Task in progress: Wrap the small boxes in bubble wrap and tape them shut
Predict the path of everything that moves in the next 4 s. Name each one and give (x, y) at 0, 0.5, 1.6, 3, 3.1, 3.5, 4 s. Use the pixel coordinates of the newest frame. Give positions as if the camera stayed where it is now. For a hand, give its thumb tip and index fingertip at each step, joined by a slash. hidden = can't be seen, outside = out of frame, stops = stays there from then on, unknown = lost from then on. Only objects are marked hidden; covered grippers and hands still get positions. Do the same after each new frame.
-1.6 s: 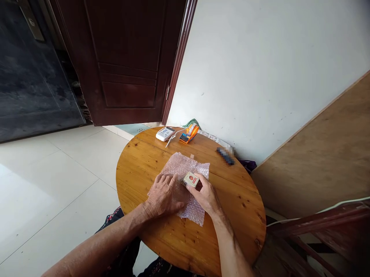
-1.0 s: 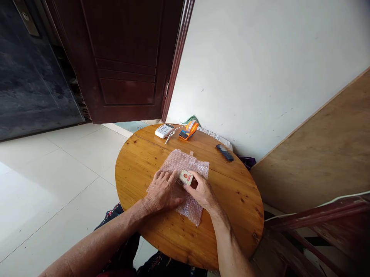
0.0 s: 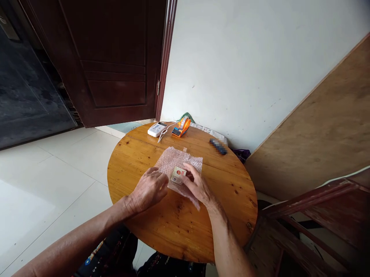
pink bubble wrap sheet: (178, 176) (183, 170) (181, 168) (179, 167) (179, 167) (185, 167) (183, 167)
left hand: (163, 182)/(165, 187) (172, 163)/(174, 164) (177, 169)/(176, 172) (165, 167)/(159, 162) (166, 168)/(162, 167) (173, 170)/(171, 171) (169, 167)/(166, 167)
right hand: (181, 175)/(181, 164) (189, 173)/(188, 168) (194, 170)/(194, 168) (172, 178)/(171, 174) (172, 178)/(172, 175) (172, 177)/(172, 176) (174, 178)/(171, 173)

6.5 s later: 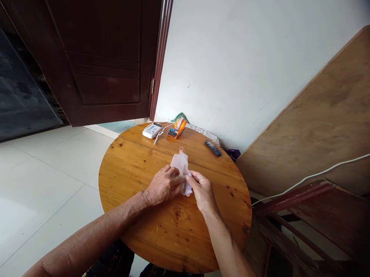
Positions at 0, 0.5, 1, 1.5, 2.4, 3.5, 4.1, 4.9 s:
pink bubble wrap sheet: (182, 174) (179, 171) (178, 170) (178, 171) (178, 171) (180, 168) (181, 172) (178, 185)
left hand: (181, 183)/(183, 181) (179, 182)/(181, 167) (180, 180)/(175, 180) (176, 182)/(176, 176) (177, 183)/(184, 176) (175, 182)/(182, 179) (177, 182)/(177, 166) (173, 184)/(178, 175)
right hand: (185, 175)/(184, 171) (183, 184)/(180, 170) (182, 186)/(178, 167) (191, 178)/(186, 166) (178, 164)/(178, 162) (180, 158)/(181, 160) (181, 167)/(178, 162) (180, 191)/(174, 186)

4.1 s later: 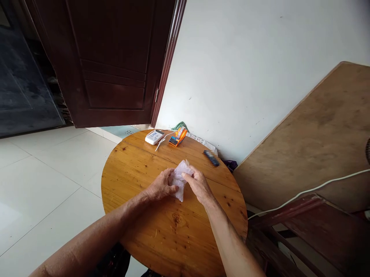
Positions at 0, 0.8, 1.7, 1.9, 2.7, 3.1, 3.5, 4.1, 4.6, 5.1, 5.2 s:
pink bubble wrap sheet: (181, 179) (178, 191) (175, 185) stops
left hand: (177, 188)/(177, 173) (173, 191)/(178, 182) (174, 185)/(174, 174) (174, 186)/(172, 167) (178, 189)/(176, 165) stops
right hand: (182, 174)/(179, 169) (179, 197)/(175, 192) (176, 175)/(175, 177) (180, 176)/(176, 175) (184, 178)/(181, 179) (181, 179)/(177, 182) (179, 179)/(175, 184) (185, 176)/(177, 182) (185, 175)/(182, 177) (180, 177)/(179, 180) (181, 178)/(180, 182)

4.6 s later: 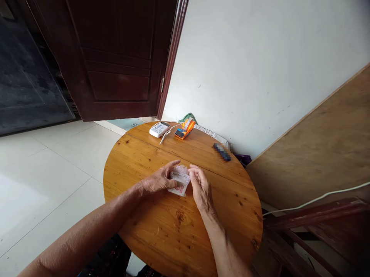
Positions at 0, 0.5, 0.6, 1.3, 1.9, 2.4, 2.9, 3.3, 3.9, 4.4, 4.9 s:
left hand: (182, 186)/(182, 161) (183, 185)/(182, 159) (182, 184)/(181, 158) (180, 180)/(178, 159) (178, 177)/(179, 161) (178, 175)/(181, 169) (179, 174)/(180, 168) (179, 176)/(179, 165) (179, 176)/(181, 165) (177, 177)/(182, 168) (177, 177)/(181, 173)
right hand: (191, 171)/(188, 172) (185, 173)/(184, 176) (187, 173)/(185, 178) (186, 168)/(184, 174) (187, 173)/(182, 174) (185, 177)/(180, 178) (186, 183)/(180, 181) (187, 183)/(181, 181) (187, 178)/(181, 173) (186, 179)/(181, 179) (185, 179)/(180, 181)

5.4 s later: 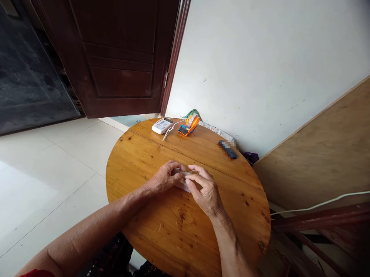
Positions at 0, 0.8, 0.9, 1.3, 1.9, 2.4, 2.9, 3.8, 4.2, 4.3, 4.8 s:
pink bubble wrap sheet: (183, 182) (183, 180) (183, 181) (183, 182) (182, 177) (184, 176) (182, 180) (184, 191) (178, 180) (176, 186) (189, 175)
left hand: (180, 175)/(185, 171) (180, 171)/(183, 170) (181, 173)/(184, 172) (183, 177)/(185, 176) (168, 169)/(174, 162) (176, 170)/(179, 162) (177, 172)/(179, 164) (180, 182)/(180, 183) (178, 166)/(172, 169) (181, 167)/(174, 170) (176, 162)/(171, 160)
right hand: (189, 178)/(184, 179) (194, 175)/(191, 176) (191, 177)/(188, 178) (188, 180)/(184, 182) (184, 187)/(189, 162) (184, 184)/(188, 162) (189, 180)/(186, 174) (220, 166)/(219, 166) (188, 176)/(188, 174) (180, 179)/(181, 174) (204, 168)/(200, 172)

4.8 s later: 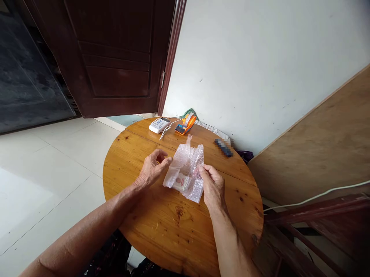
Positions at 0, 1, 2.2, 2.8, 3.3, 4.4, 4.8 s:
small cream box with red print: (180, 182) (182, 175) (220, 172) (227, 177) (227, 177) (179, 172) (179, 171)
pink bubble wrap sheet: (186, 172) (186, 170) (183, 181) (180, 181) stops
left hand: (172, 160)/(168, 158) (171, 166)/(174, 159) (182, 207)/(184, 169) (181, 207)/(184, 171) (183, 191)/(179, 166) (168, 168)/(172, 158) (166, 169)/(172, 160)
right hand: (200, 166)/(196, 170) (204, 166)/(203, 162) (217, 173)/(221, 165) (187, 174)/(184, 164) (203, 171)/(200, 166) (182, 179)/(183, 164) (183, 178)/(182, 165)

